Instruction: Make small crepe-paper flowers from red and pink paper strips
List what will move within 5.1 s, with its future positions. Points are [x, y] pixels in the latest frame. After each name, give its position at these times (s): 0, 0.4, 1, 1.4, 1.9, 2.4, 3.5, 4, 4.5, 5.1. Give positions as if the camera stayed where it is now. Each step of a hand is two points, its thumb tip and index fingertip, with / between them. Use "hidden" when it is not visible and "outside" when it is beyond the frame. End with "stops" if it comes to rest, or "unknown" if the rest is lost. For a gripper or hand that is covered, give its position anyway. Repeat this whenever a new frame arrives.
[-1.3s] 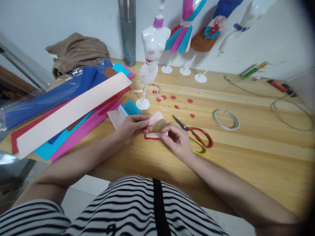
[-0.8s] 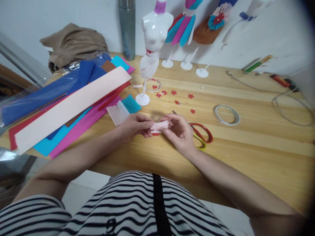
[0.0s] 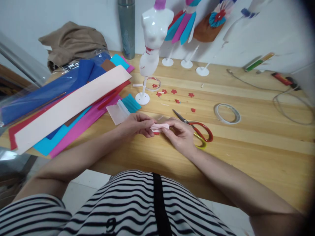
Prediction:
left hand: [159, 123]/[156, 125] [160, 127]/[159, 122] [160, 125]/[156, 131] [159, 125]/[155, 130] [159, 125]/[155, 127] [157, 124]/[156, 124] [155, 121]/[150, 122] [155, 124]/[155, 122] [153, 127]/[159, 122] [155, 129]/[159, 122]
right hand: [162, 128]/[161, 128] [162, 127]/[161, 129] [162, 130]/[164, 120] [162, 130]/[160, 129] [164, 128]/[161, 129] [165, 129]/[163, 124] [161, 129]/[161, 122] [164, 126]/[164, 119] [163, 128]/[162, 124] [167, 124]/[164, 124]

